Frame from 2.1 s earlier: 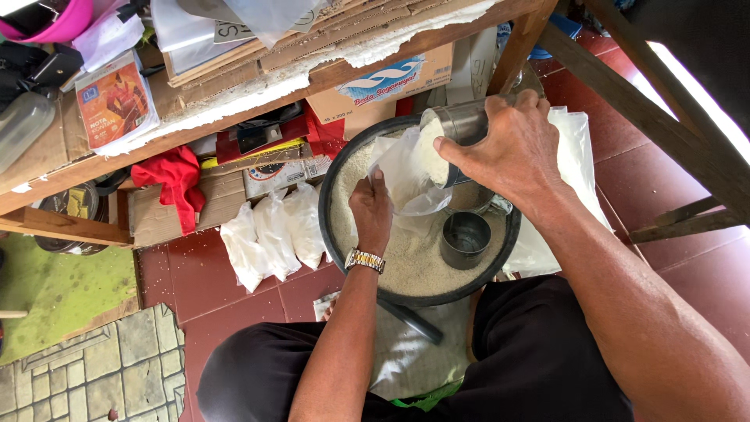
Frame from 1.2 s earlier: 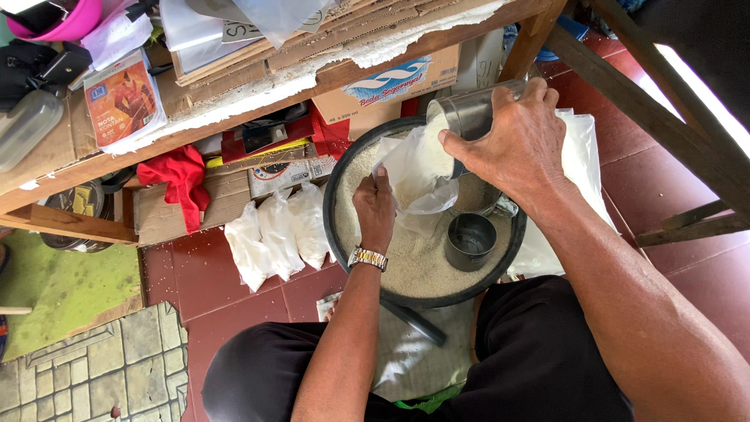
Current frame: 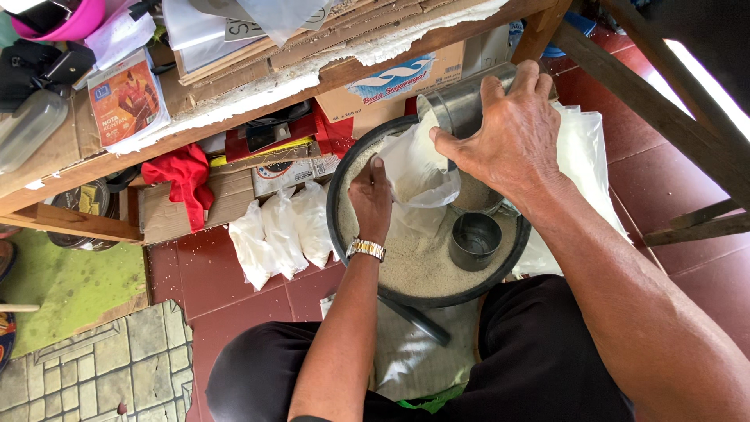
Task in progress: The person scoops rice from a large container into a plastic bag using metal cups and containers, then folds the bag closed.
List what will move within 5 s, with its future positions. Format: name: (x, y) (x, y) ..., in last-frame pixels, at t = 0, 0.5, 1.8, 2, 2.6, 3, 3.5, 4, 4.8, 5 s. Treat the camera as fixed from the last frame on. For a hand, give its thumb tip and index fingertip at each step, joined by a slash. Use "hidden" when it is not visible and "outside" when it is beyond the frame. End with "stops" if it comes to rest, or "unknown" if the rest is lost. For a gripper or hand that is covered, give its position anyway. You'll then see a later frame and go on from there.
large metal measuring cup: (466, 108) (469, 103) (449, 95) (450, 95) (446, 99) (445, 97) (446, 94) (447, 92) (456, 87) (444, 90)
left hand: (377, 161)/(387, 187) (386, 145)/(385, 168) (381, 149)/(377, 159) stops
right hand: (434, 137)/(491, 99) (439, 133)/(496, 97) (419, 134)/(472, 86) (421, 133)/(477, 89) (415, 135)/(472, 83) (413, 131)/(467, 83) (420, 139)/(466, 81) (426, 141)/(471, 80) (423, 133)/(475, 80) (416, 135)/(468, 87)

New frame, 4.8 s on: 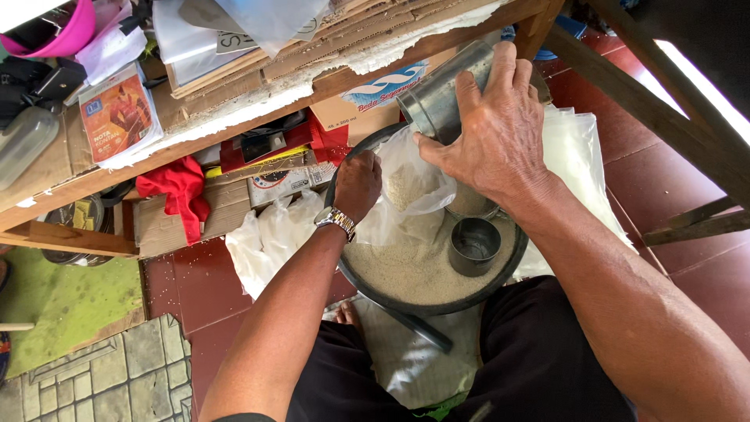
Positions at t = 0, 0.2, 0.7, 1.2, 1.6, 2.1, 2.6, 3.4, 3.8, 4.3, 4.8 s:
large metal measuring cup: (450, 94) (438, 97) (435, 96) (439, 93) (429, 93) (437, 92) (428, 91) (431, 86) (428, 81) (438, 74) (410, 281)
right hand: (418, 139)/(468, 86) (411, 142)/(462, 93) (408, 144)/(455, 93) (414, 146)/(461, 90) (405, 147)/(449, 89) (412, 146)/(458, 91) (405, 144)/(448, 86) (410, 143)/(453, 79) (405, 141)/(449, 70) (416, 155)/(443, 81) (422, 284)/(439, 286)

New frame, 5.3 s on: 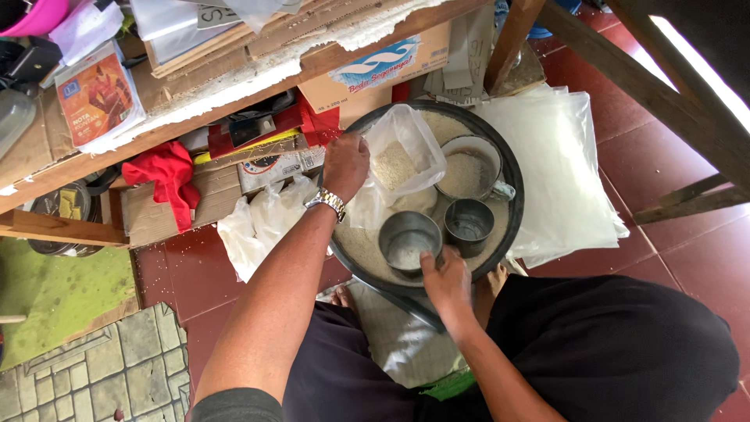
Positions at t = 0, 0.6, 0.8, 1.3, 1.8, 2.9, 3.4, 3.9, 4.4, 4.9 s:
clear plastic bag of rice: (398, 159) (393, 161) (392, 162) (404, 152) (368, 132) (359, 129) (368, 125) (375, 128) (353, 108) (419, 153)
left hand: (363, 143)/(365, 150) (367, 150)/(369, 167) (368, 153)/(368, 171) (385, 130)/(381, 153) (319, 88)/(328, 111) (313, 126)/(322, 131) (319, 142)/(330, 147) (304, 143)/(324, 157) (254, 94)/(276, 76) (320, 104)/(352, 102)
right hand: (422, 248)/(441, 247) (424, 164)/(435, 165) (419, 162)/(423, 160) (436, 153)/(433, 162) (411, 122)/(427, 149) (393, 113)/(386, 129) (413, 118)/(390, 91) (393, 92)/(375, 84) (456, 44)/(461, 54) (522, 101)/(523, 139)

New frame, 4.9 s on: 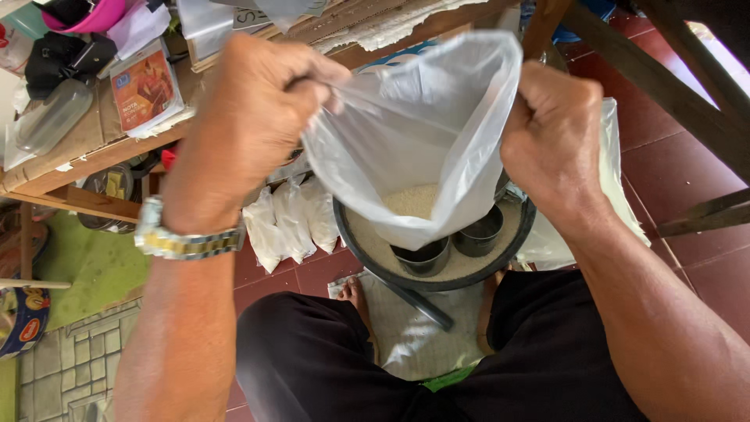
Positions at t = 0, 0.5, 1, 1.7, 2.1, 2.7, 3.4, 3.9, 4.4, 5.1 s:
clear plastic bag of rice: (416, 141) (437, 145) (449, 146) (449, 157) (431, 160) (417, 159) (435, 186) (421, 189) (389, 160) (398, 131)
left hand: (325, 91)/(355, 90) (260, 64)/(298, 35) (355, 166)/(338, 167) (339, 130)/(326, 155) (314, 117)/(305, 149) (403, 214)/(373, 173) (389, 198)/(384, 204) (360, 173)/(361, 180) (335, 158)/(373, 147) (428, 199)/(446, 214)
right hand: (521, 96)/(518, 132) (541, 117)/(525, 134) (554, 118)/(554, 142) (477, 175)/(473, 174) (478, 168)/(512, 193) (488, 172)/(486, 196) (456, 200)/(490, 166) (446, 218)/(439, 211) (422, 171)/(440, 179) (434, 134)/(448, 153)

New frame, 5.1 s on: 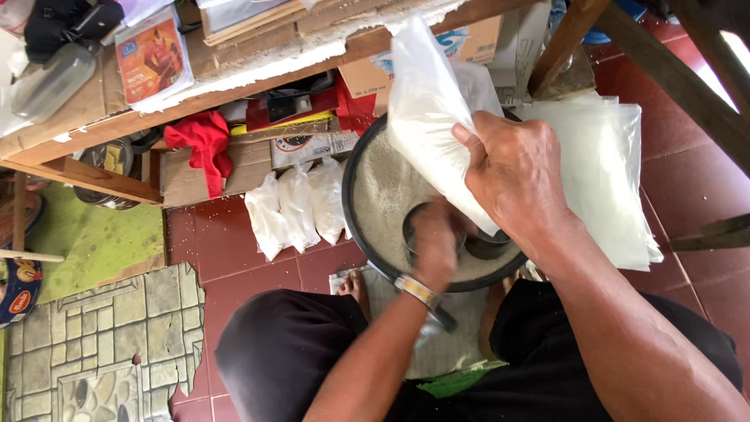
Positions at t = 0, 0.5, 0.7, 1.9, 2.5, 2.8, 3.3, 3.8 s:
large metal measuring cup: (417, 229) (417, 229) (417, 229) (417, 229) (417, 229) (417, 229) (417, 229) (458, 193)
clear plastic bag of rice: (436, 129) (406, 183) (431, 148) (268, 253) (257, 229) (254, 206) stops
left hand: (445, 200)/(463, 217) (391, 149)/(428, 143) (370, 150)/(425, 132) (252, 233)/(287, 238) (239, 210)/(247, 220) (221, 215)/(237, 216) (395, 182)/(391, 178) (417, 210)/(428, 213)
right hand: (467, 134)/(481, 155) (445, 162)/(455, 188) (457, 136)/(476, 164) unknown

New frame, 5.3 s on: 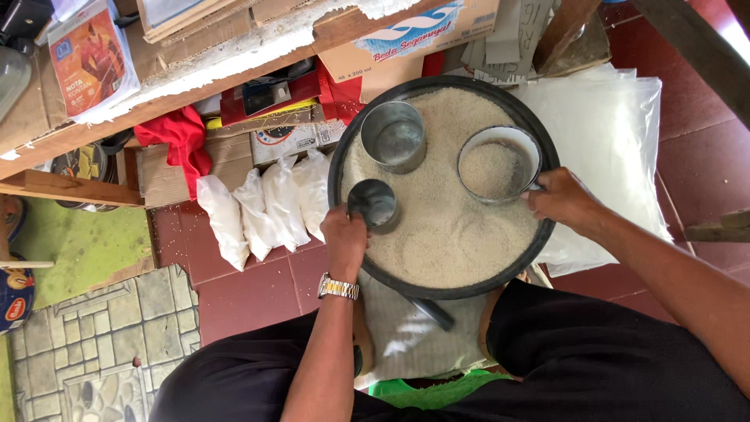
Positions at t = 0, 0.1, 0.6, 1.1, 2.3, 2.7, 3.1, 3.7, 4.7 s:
small dark metal cup: (373, 205) (371, 204) (373, 204) (373, 204) (371, 203) (399, 221) (425, 211) (427, 213) (426, 219)
green and white enamel mug: (498, 165) (493, 161) (499, 112) (472, 156) (510, 162) (515, 164) (526, 163) (515, 174) (498, 185)
left hand: (355, 211)/(362, 211) (350, 207)/(358, 215) (421, 253)/(389, 238) (417, 227)/(394, 223) (351, 194)/(342, 199) (380, 229)/(382, 221) (409, 225)/(410, 217) (413, 226)/(408, 219) (380, 209)/(380, 208)
right hand: (521, 193)/(528, 202) (520, 183)/(525, 196) (513, 147)/(516, 144) (483, 197)/(489, 198) (539, 184)/(568, 191) (542, 192)/(552, 192) (549, 191)/(570, 200) (537, 201)/(559, 218) (515, 205)/(573, 221)

